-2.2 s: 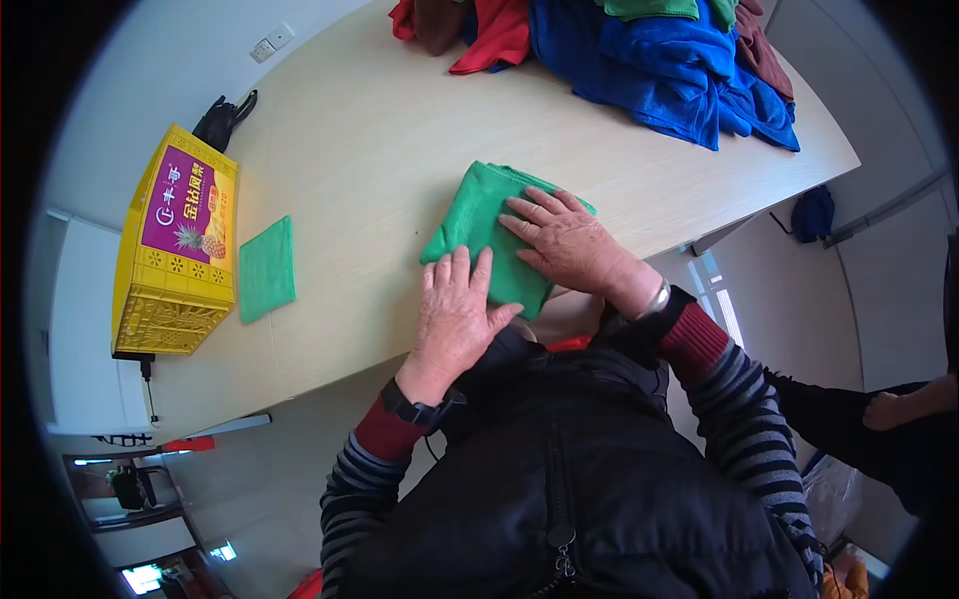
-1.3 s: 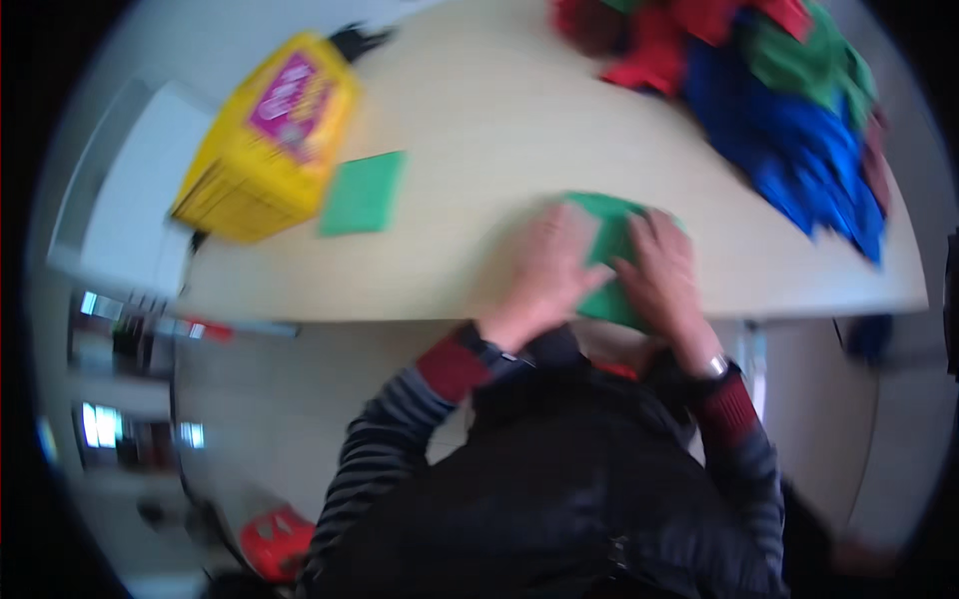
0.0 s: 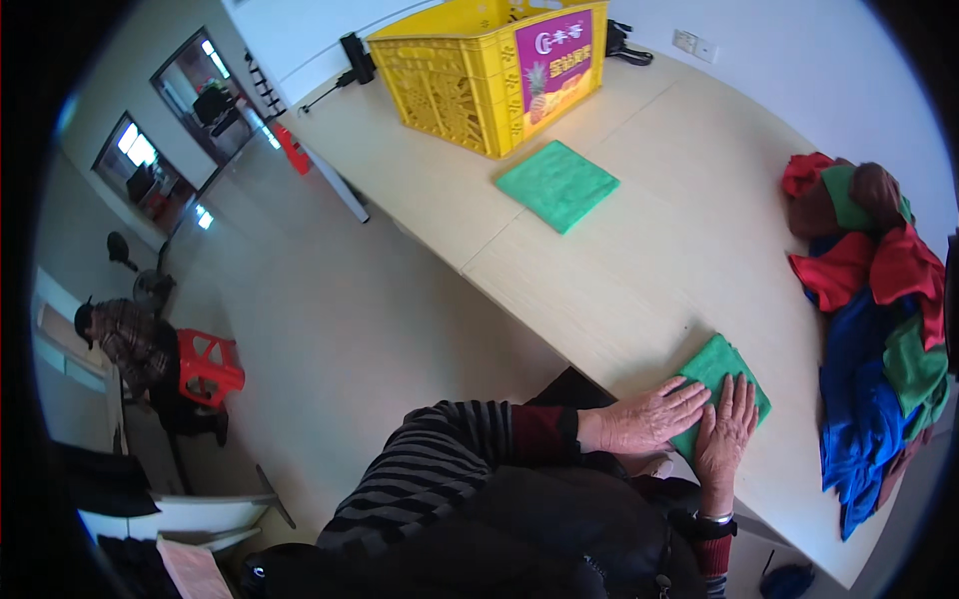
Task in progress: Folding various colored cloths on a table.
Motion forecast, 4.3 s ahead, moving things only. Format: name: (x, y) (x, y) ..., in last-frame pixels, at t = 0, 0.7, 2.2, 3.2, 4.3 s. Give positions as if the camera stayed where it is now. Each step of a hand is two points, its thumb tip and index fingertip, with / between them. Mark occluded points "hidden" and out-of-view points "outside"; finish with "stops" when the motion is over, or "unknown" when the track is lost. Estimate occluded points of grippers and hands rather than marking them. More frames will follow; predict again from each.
left hand: (675, 447)/(702, 405) (691, 417)/(714, 373) (704, 396)/(725, 359) unknown
right hand: (710, 408)/(732, 378) (707, 406)/(737, 377) (723, 394)/(748, 369) (719, 388)/(746, 361) (690, 401)/(725, 371)

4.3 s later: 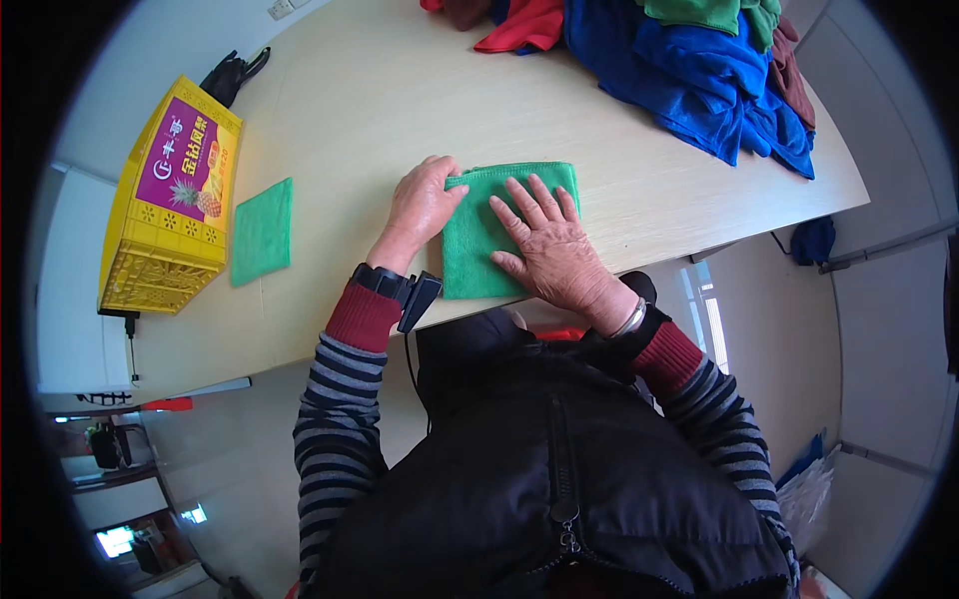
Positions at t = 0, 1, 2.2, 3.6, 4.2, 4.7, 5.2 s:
left hand: (460, 189)/(453, 175) (469, 184)/(462, 172) (455, 177)/(447, 170) (512, 223)/(499, 177) unknown
right hand: (495, 255)/(496, 200) (509, 180)/(496, 148) (480, 238)/(477, 187) (511, 223)/(512, 175) (518, 211)/(531, 165) (501, 215)/(518, 170) (527, 226)/(536, 183)

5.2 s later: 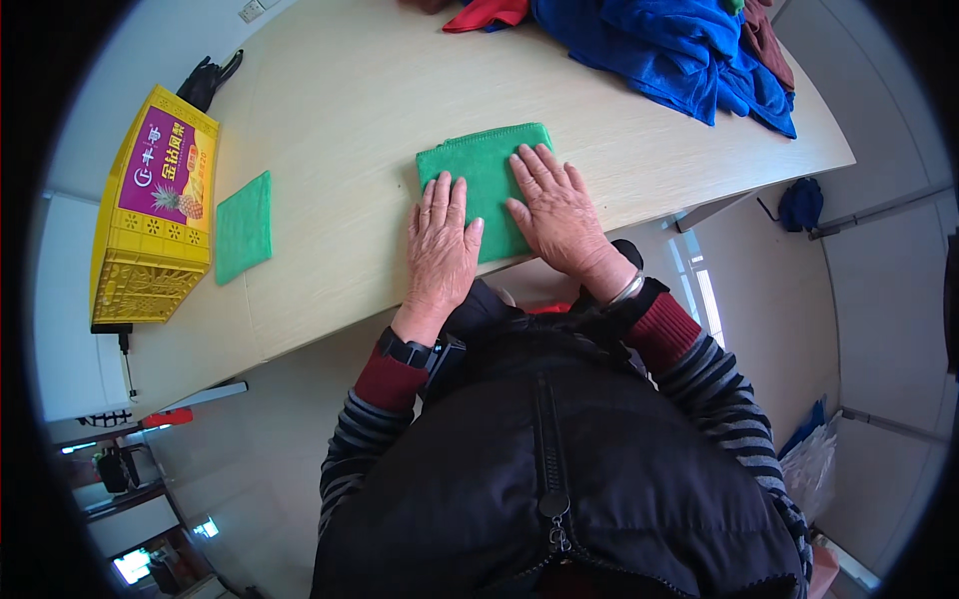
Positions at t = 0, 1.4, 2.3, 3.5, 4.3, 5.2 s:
green cloth: (489, 196) (493, 194) (487, 191) (284, 306) (212, 229) (238, 230)
left hand: (481, 221)/(460, 179) (474, 269)/(482, 246) (496, 199)/(466, 157) (253, 301)/(262, 285) (199, 242)/(207, 233) (214, 269)/(215, 272)
right hand: (509, 202)/(515, 158) (534, 155)/(538, 112) (491, 189)/(497, 141) (489, 212)/(487, 171) (494, 215)/(492, 178) (541, 149)/(538, 136)

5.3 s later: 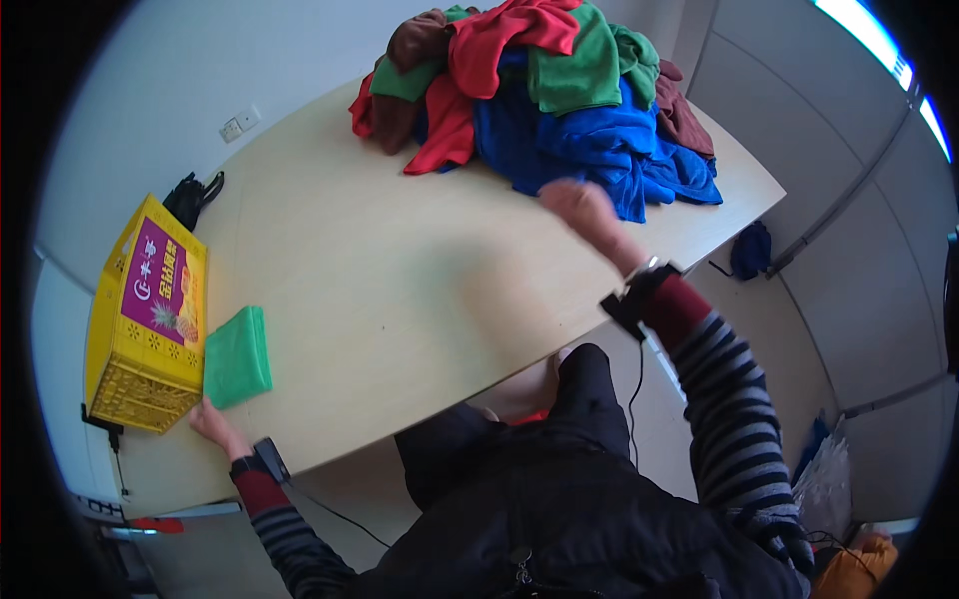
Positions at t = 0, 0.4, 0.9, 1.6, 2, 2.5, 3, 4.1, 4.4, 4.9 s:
green cloth: (574, 70) (573, 71) (510, 132) (416, 319) (395, 317) (402, 273) (373, 285) (378, 203) (381, 229) (365, 202)
left hand: (204, 397)/(198, 402) (250, 409)/(252, 407) (310, 351)/(309, 345) (356, 337)/(365, 330) (349, 299)/(363, 297) (335, 278)/(343, 276) (319, 265)/(334, 264) (153, 268)/(158, 267) (149, 278)/(154, 273) (153, 282)/(157, 277)
right hand: (543, 198)/(543, 194) (614, 96)/(616, 104) (455, 208)/(457, 207) (444, 335)/(441, 320) (414, 346)/(413, 325) (416, 179)/(413, 171) (411, 121)/(428, 102) (625, 54)/(614, 54) (634, 56)/(619, 56) (642, 56)/(635, 50)

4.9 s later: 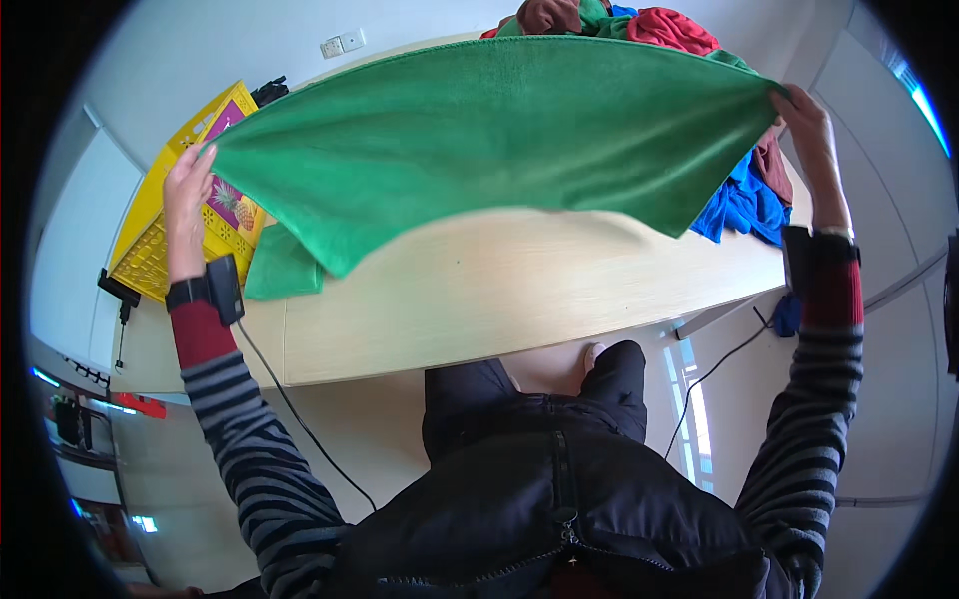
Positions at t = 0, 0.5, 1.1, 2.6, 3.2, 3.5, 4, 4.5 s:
green cloth: (494, 132) (453, 226) (445, 211) (459, 205) (450, 101) (444, 134) (530, 129) (448, 247)
left hand: (218, 153)/(222, 151) (251, 306)/(255, 301) (380, 206)/(399, 188) (465, 261)/(442, 235) (280, 233)/(263, 221) (208, 144)/(198, 132) (286, 67)/(289, 52) (311, 263)/(320, 241)
right hand: (770, 95)/(764, 87) (716, 270)/(703, 259) (516, 192)/(490, 170) (487, 145)/(448, 131) outside outside (777, 35)/(754, 19) (384, 339)/(377, 330)

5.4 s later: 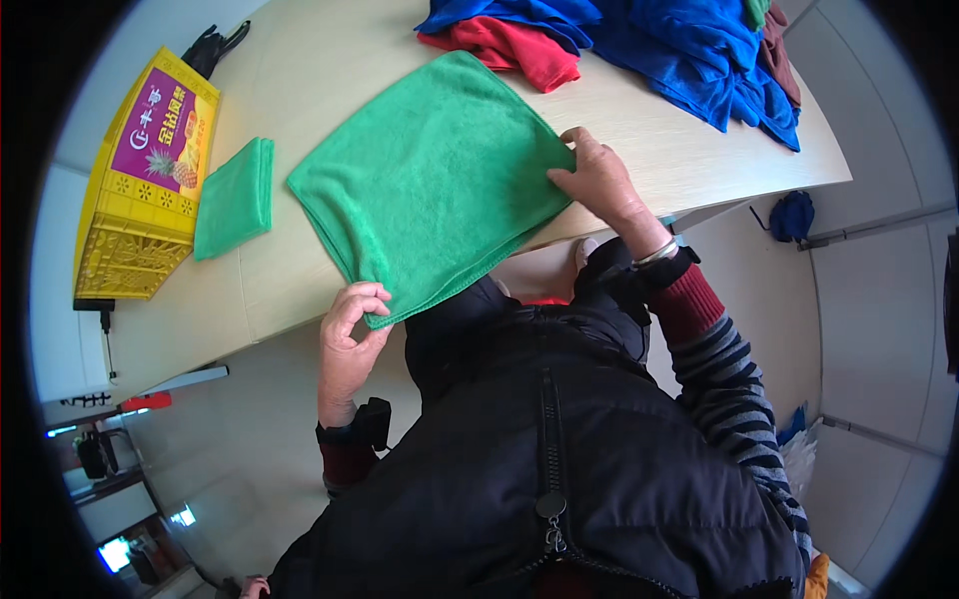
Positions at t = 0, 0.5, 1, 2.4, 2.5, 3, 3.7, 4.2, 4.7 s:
green cloth: (432, 183) (426, 192) (439, 185) (422, 188) (425, 187) (408, 189) (433, 184) (419, 182) (404, 189)
left hand: (386, 322)/(379, 313) (386, 332)/(381, 325) (317, 205)/(300, 204) (299, 185)/(288, 169) (296, 179)/(282, 162) (297, 134)/(294, 129) (464, 95)/(469, 64) (407, 285)/(400, 254) (396, 294)/(393, 281)
right hand: (553, 171)/(567, 138) (562, 177)/(570, 171) (581, 156)/(586, 131) (530, 233)/(499, 194) (529, 243)/(500, 201) (492, 274)/(470, 224) (515, 302)/(490, 257) (505, 245)/(485, 212) (436, 213)/(419, 174)

